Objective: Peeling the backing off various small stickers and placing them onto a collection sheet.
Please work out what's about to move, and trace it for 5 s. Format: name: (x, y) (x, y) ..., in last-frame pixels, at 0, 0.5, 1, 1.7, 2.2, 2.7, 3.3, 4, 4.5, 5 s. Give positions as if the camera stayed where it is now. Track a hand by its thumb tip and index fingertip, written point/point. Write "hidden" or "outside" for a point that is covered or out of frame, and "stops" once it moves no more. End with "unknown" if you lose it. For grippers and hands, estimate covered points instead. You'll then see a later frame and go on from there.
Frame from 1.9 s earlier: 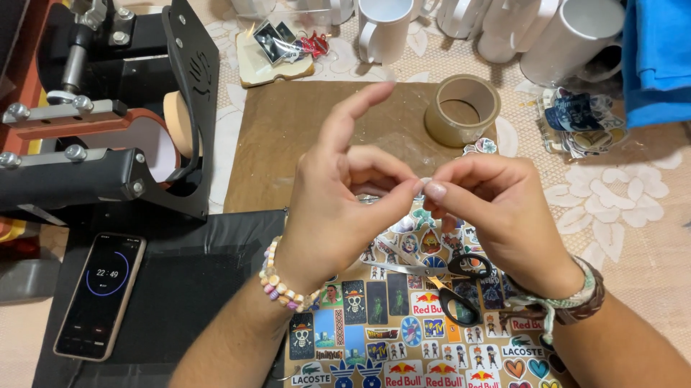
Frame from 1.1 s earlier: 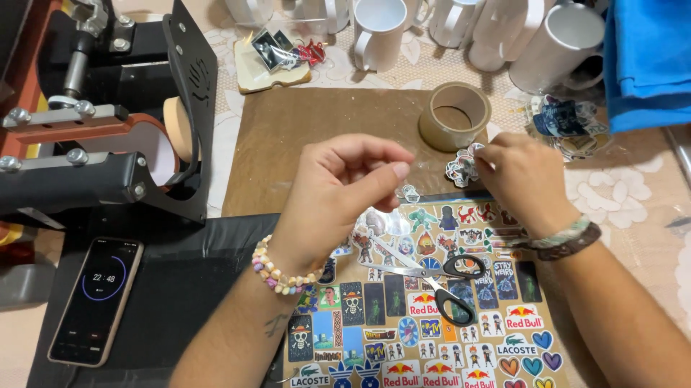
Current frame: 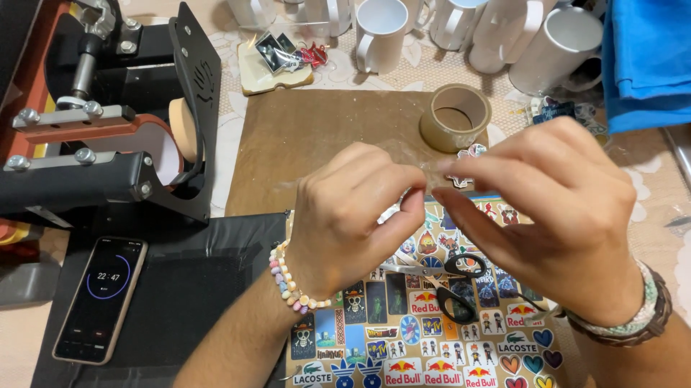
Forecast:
small white rectangular sticker: hidden hidden hidden (371, 175) (372, 176) (375, 173) (386, 186) (394, 176) (400, 168) (401, 167)
left hand: (417, 181)/(417, 188) (396, 162)/(393, 136) (377, 191)/(380, 176) (377, 191)/(372, 172) (372, 187)/(372, 168) (366, 180)/(383, 189) (374, 180)/(374, 188) (387, 184)/(375, 188) (393, 171)/(397, 171) (399, 172)/(403, 168)
right hand: (437, 183)/(444, 161) (445, 160)/(449, 165) (421, 191)/(412, 153) (411, 191)/(410, 145) (400, 186)/(380, 158) (422, 183)/(389, 160) (427, 175)/(403, 146) (415, 160)/(413, 134) (408, 164)/(411, 138) (405, 172)/(407, 169)

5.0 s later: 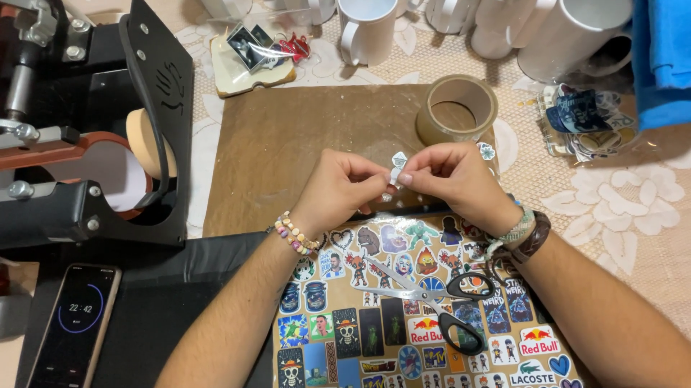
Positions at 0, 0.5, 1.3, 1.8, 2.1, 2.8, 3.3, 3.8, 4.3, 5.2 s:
black-handled scissors: (424, 294) (424, 294) (424, 294) (424, 294) (424, 294) (424, 294) (428, 286) (500, 315) (445, 273) (444, 272)
small white rectangular sticker: (395, 176) (395, 175) (392, 177) (392, 178) (387, 171) (391, 172) (389, 201) (388, 221) (415, 251) (422, 260)
left hand: (392, 182)/(397, 176) (390, 182)/(398, 174) (390, 186)/(395, 179) (387, 186)/(391, 176) (381, 176)/(386, 176) (387, 169)/(388, 174) (391, 207)/(392, 204) (381, 225)/(387, 213) (409, 251)/(416, 247) (414, 268)/(420, 259)
right hand: (399, 181)/(402, 177) (399, 185)/(400, 179) (400, 182)/(401, 178) (398, 175)/(398, 173) (407, 166)/(399, 164) (437, 200)/(411, 150) (458, 311)/(433, 272) (447, 333)/(466, 294) (396, 321)/(399, 289) (394, 311)/(411, 306)

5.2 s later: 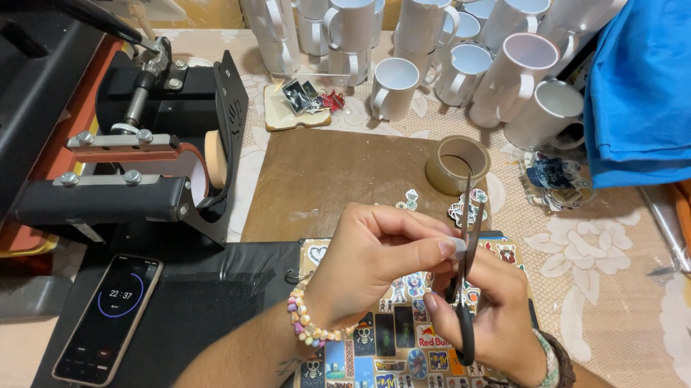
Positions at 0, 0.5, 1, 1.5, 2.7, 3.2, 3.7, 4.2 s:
black-handled scissors: (462, 269) (463, 271) (466, 280) (466, 283) (531, 220) (461, 275) stops
left hand: (451, 250)/(453, 247) (452, 252)/(453, 249) (448, 258)/(447, 255) (448, 252)/(442, 250) (454, 243)/(451, 245) (453, 248)/(450, 257) (451, 252)/(441, 263) (451, 254)/(440, 262)
right hand: (427, 292)/(438, 291) (428, 291)/(438, 293) (435, 305)/(430, 283) (438, 306)/(446, 307) (466, 248)/(493, 247) (422, 304)/(440, 303) (426, 301)/(438, 300) (427, 301)/(438, 299)

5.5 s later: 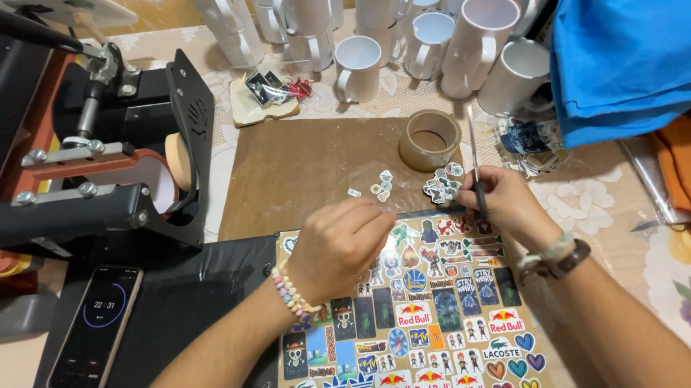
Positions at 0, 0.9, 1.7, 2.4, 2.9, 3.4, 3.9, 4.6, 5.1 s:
black-handled scissors: (477, 178) (423, 271) (427, 268) (429, 318) (427, 325) (440, 315) (444, 313) (474, 286) (487, 259)
left hand: (391, 223)/(394, 217) (367, 273)/(368, 241) (396, 272)/(398, 263) (379, 273)/(385, 243) (369, 251)/(382, 233) (401, 272)/(395, 271) (384, 282)/(378, 259) (214, 272)/(216, 264) (77, 238)/(80, 229)
right hand: (451, 201)/(461, 192) (442, 269)/(436, 254) (450, 262)/(428, 246) (492, 359)/(427, 365) (483, 370)/(419, 375) (483, 370)/(423, 355) (518, 332)/(447, 370) (508, 321)/(456, 319) (518, 296)/(470, 291)

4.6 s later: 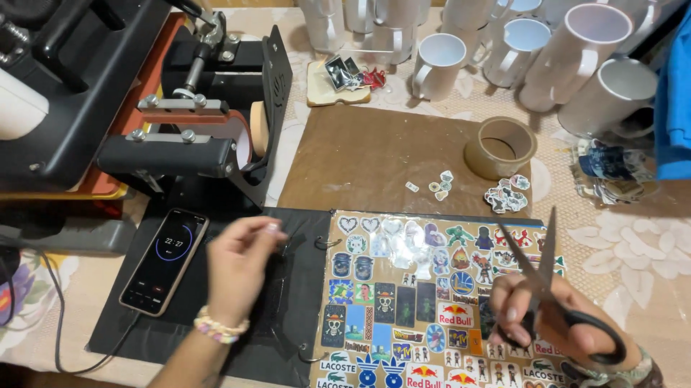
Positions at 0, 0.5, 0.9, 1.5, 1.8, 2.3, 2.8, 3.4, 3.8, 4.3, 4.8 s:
black-handled scissors: (540, 289) (557, 266) (557, 268) (560, 269) (564, 270) (563, 270) (563, 268) (562, 268) (562, 270) (495, 313) (487, 300)
left hand: (275, 230)/(277, 223) (173, 173)/(177, 166) (190, 176)/(202, 182) (204, 179)/(212, 180) (207, 181)/(206, 179) (219, 173)/(216, 160) (210, 174)/(209, 166) (210, 181)/(203, 177) (219, 178)/(214, 178) (381, 219)/(381, 210) (449, 233)/(444, 228)
right hand: (575, 327)/(511, 318) (587, 308)/(529, 296) (587, 308)/(529, 296) (593, 310)/(533, 299) (595, 309)/(535, 298) (592, 306)/(532, 297) (595, 307)/(535, 298) (595, 308)/(534, 296) (590, 304)/(531, 295) (468, 359)/(464, 313) (453, 348)/(467, 318)

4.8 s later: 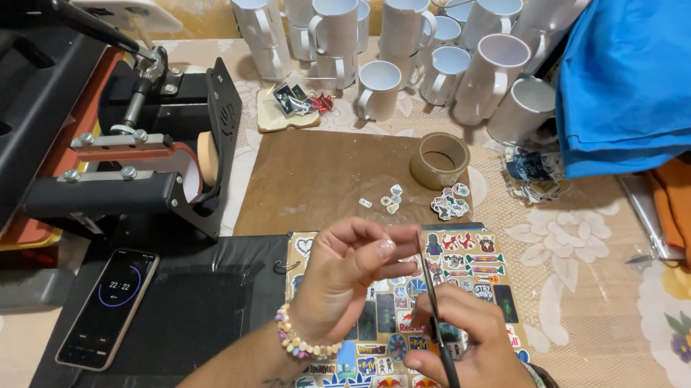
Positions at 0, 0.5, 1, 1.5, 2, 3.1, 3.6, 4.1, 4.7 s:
black-handled scissors: (434, 307) (433, 307) (433, 306) (445, 292) (432, 286) (448, 303) (432, 304) (432, 305) (444, 294)
left hand: (389, 248)/(386, 243) (391, 251)/(385, 245) (390, 249)/(384, 245) (370, 252)/(364, 246) (369, 251)/(345, 173) (376, 231)/(331, 160) (398, 239)/(352, 168) (396, 237)/(357, 174) (368, 246)/(326, 172)
right hand: (406, 358)/(419, 326) (400, 355)/(425, 336) (403, 353)/(423, 333) (413, 327)/(446, 309) (465, 291)/(456, 271) (420, 346)/(436, 327) (405, 351)/(420, 325) (402, 349)/(420, 323) (422, 319)/(444, 293)

